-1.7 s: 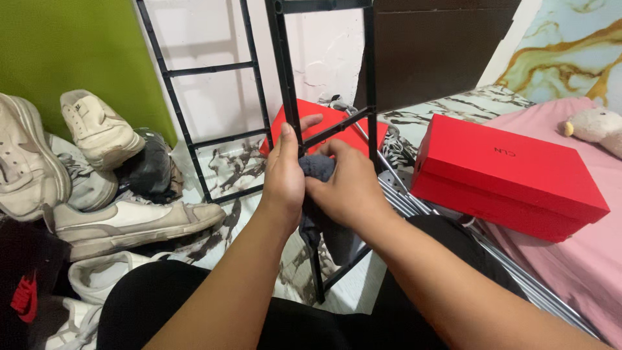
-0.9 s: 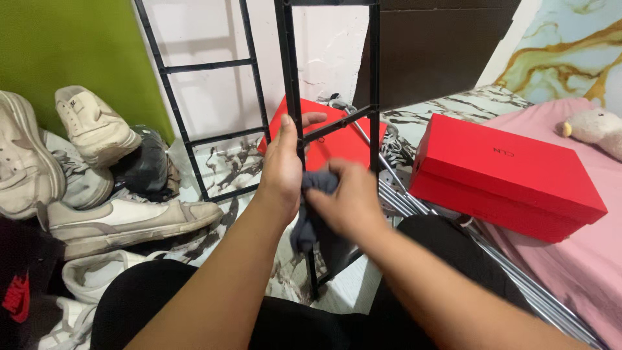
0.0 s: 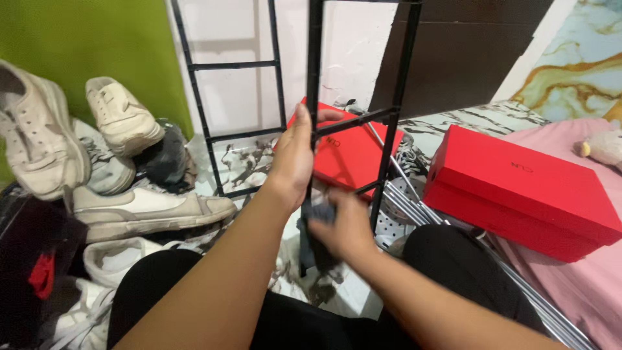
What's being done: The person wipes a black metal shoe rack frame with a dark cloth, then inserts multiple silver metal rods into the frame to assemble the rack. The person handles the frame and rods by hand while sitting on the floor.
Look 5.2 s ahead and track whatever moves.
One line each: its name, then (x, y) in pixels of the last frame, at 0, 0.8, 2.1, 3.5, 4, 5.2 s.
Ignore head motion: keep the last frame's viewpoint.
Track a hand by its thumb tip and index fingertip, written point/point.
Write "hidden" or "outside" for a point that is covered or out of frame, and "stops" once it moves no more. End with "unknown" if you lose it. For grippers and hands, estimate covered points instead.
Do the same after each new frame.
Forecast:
black ladder-shaped rack frame: (352, 112) (349, 84) (336, 88) (341, 77) (350, 70) (337, 66)
dark gray cloth: (318, 238) (338, 154) (335, 56) (332, 167) (335, 151) outside
left hand: (299, 105)/(342, 119) (301, 35)/(333, 43) (289, 1)/(318, 6) (284, 40)/(314, 37) (289, 18)/(326, 28) outside
right hand: (312, 218)/(328, 195) (324, 127)/(335, 115) outside (314, 126)/(326, 116) (323, 112)/(334, 101) outside

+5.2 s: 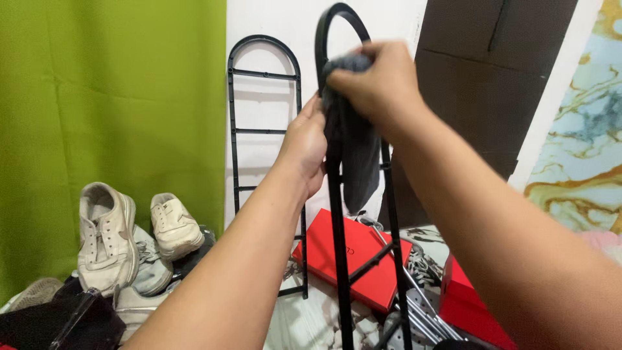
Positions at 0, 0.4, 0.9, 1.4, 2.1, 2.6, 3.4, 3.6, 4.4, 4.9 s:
black ladder-shaped rack frame: (362, 199) (372, 206) (352, 191) (336, 199) (300, 210) (298, 210) (234, 211) (196, 228) (179, 252) (185, 254)
dark gray cloth: (354, 136) (368, 159) (354, 342) outside outside stops
silver metal rod: hidden hidden hidden hidden hidden hidden (373, 219) (378, 236) (418, 258) (426, 274)
left hand: (322, 105)/(335, 88) (337, 126)/(352, 111) (324, 210)/(342, 203) (326, 205)/(337, 201) (304, 245)/(309, 235) (296, 250)/(301, 239) (251, 263)/(254, 255) (230, 281)/(230, 272) (284, 340)/(280, 335) (297, 342)/outside
right hand: (333, 77)/(344, 69) (343, 100)/(350, 95) (349, 336)/(356, 318) (363, 342)/(363, 332) (425, 327)/(421, 314) (413, 331)/(416, 322) (378, 140)/(375, 143) (383, 179)/(380, 180) (382, 295)/(379, 301) (403, 289)/(399, 301)

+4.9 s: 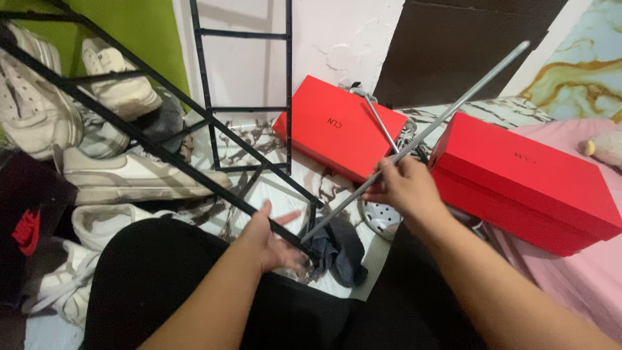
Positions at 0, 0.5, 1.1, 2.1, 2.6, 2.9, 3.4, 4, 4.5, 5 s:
black ladder-shaped rack frame: (136, 109) (155, 112) (157, 116) (152, 114) (154, 115) (155, 117) (143, 112) (114, 129) (114, 186) (122, 192)
silver metal rod: (413, 144) (408, 138) (405, 138) (419, 123) (411, 117) (404, 115) (402, 123) (390, 89) (362, 102) (343, 97)
left hand: (271, 205)/(299, 216) (305, 227)/(314, 231) (306, 234)/(321, 228) (282, 220)/(221, 216) (303, 236)/(302, 231) (301, 232)/(303, 233) (301, 237)/(298, 228) (268, 182)/(263, 182) (267, 212)/(263, 215) (283, 201)/(253, 183)
right hand: (385, 159)/(378, 171) (389, 150)/(383, 158) (388, 147)/(382, 155) (380, 143)/(376, 149) (373, 142)/(369, 147) (361, 150)/(360, 152) (360, 149)/(359, 151) (364, 115)/(364, 115) (337, 136)/(338, 135) (377, 165)/(374, 156)

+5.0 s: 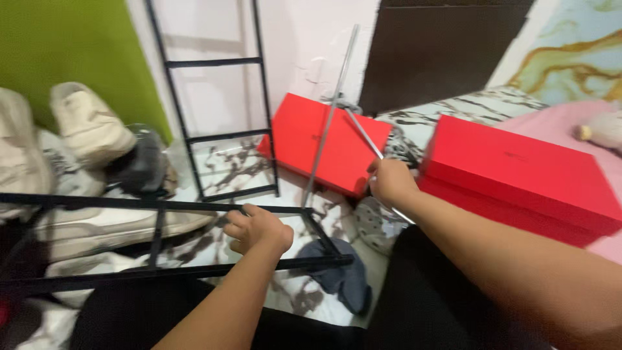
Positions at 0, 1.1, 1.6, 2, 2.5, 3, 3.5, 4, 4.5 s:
black ladder-shaped rack frame: (107, 243) (126, 231) (124, 230) (125, 231) (125, 230) (124, 224) (125, 232) (141, 226) (145, 229)
silver metal rod: (330, 117) (352, 116) (349, 117) (349, 115) (348, 114) (352, 113) (344, 125) (360, 115) (339, 114)
silver metal rod: hidden (416, 108) (391, 148) (413, 137) (406, 151) (379, 135) (351, 131) (385, 134) (365, 132)
left hand: (279, 231)/(246, 215) (315, 271)/(305, 270) (301, 273)/(301, 270) (304, 282)/(301, 272) (302, 279)/(301, 269) (298, 274)/(300, 271) (304, 268)/(303, 268) (328, 266)/(326, 252) (315, 256)/(326, 261)
right hand: (374, 182)/(370, 173) outside (399, 114)/(391, 128) (397, 142)/(391, 148) (395, 152)/(388, 159) (363, 151)/(361, 155) (336, 160)/(339, 157) (412, 206)/(410, 202) (461, 38)/(449, 44)

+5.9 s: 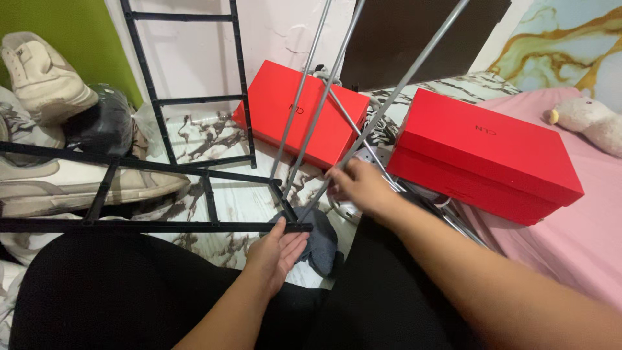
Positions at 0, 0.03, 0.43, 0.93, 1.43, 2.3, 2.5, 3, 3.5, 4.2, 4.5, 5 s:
black ladder-shaped rack frame: (87, 192) (87, 193) (90, 192) (91, 189) (94, 183) (91, 190) (92, 191) (72, 185) (71, 195) (90, 190) (91, 229) (74, 243)
silver metal rod: (301, 85) (302, 85) (298, 95) (297, 102) (297, 102) (305, 80) (306, 79) (311, 90) (315, 88) (355, 82) (344, 73) (362, 116)
silver metal rod: (323, 97) (325, 98) (328, 102) (329, 110) (335, 108) (335, 94) (333, 97) (344, 103) (354, 101) (404, 98) (389, 85) (404, 145)
silver metal rod: (381, 112) (383, 112) (375, 118) (363, 123) (373, 124) (364, 113) (364, 113) (377, 121) (390, 125) (439, 146) (435, 125) (443, 177)
silver metal rod: hidden hidden hidden hidden hidden (420, 155) (456, 95) (311, 120) (306, 112) (324, 72) (308, 74) (305, 78)
left hand: (281, 220)/(292, 231) (281, 219)/(292, 231) (286, 223)/(292, 230) (284, 224)/(290, 231) (285, 224)/(293, 233) (261, 219)/(276, 221) (259, 218)/(272, 221) (251, 210)/(267, 226) (208, 172)/(202, 181) (231, 164)/(230, 163) (234, 177)/(238, 175) (231, 204)/(225, 203)
right hand: (334, 167)/(330, 174) (333, 169)/(329, 176) (327, 178)/(326, 183) (319, 182)/(323, 185) (317, 186)/(324, 194) (404, 116)/(397, 119) (471, 7)/(452, 19) (339, 51)/(334, 45) (280, 158)/(281, 160) (277, 104)/(278, 105) (274, 105)/(275, 107) (263, 131)/(265, 129)

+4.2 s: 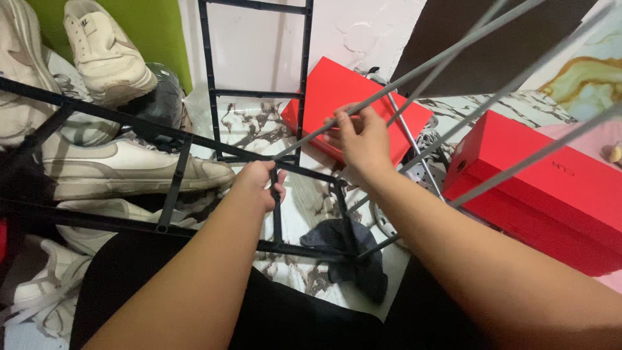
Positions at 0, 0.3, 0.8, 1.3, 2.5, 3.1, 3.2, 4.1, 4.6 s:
black ladder-shaped rack frame: (131, 175) (128, 215) (113, 230) (117, 225) (168, 219) (170, 221) (174, 219) (117, 199) (135, 202)
silver metal rod: (418, 92) (407, 81) (423, 132) (435, 107) (382, 106) (391, 109) (389, 110) (374, 108) (375, 103)
silver metal rod: (471, 117) (457, 100) (466, 170) (476, 151) (405, 123) (425, 113) (425, 109) (402, 129) (416, 112)
silver metal rod: (505, 175) (504, 152) (509, 212) (512, 209) (437, 118) (458, 128) (451, 122) (441, 144) (455, 125)
silver metal rod: (398, 83) (381, 83) (378, 87) (353, 81) (314, 85) (316, 87) (318, 84) (313, 66) (313, 73)
silver metal rod: hidden hidden hidden hidden hidden hidden (528, 283) (428, 188) (366, 129)
left hand: (272, 163)/(270, 161) (273, 177)/(276, 175) (269, 207)/(263, 204) (276, 202)/(275, 198) (356, 199)/(300, 172) (397, 244)/(382, 226) (399, 246)/(383, 228) (276, 191)/(272, 189) (281, 194)/(285, 202)
right hand: (340, 111)/(339, 112) (338, 112)/(336, 113) (322, 139)/(322, 136) (314, 131)/(307, 131) (468, 218)/(460, 212) (456, 223)/(455, 219) (468, 213)/(466, 209) unknown

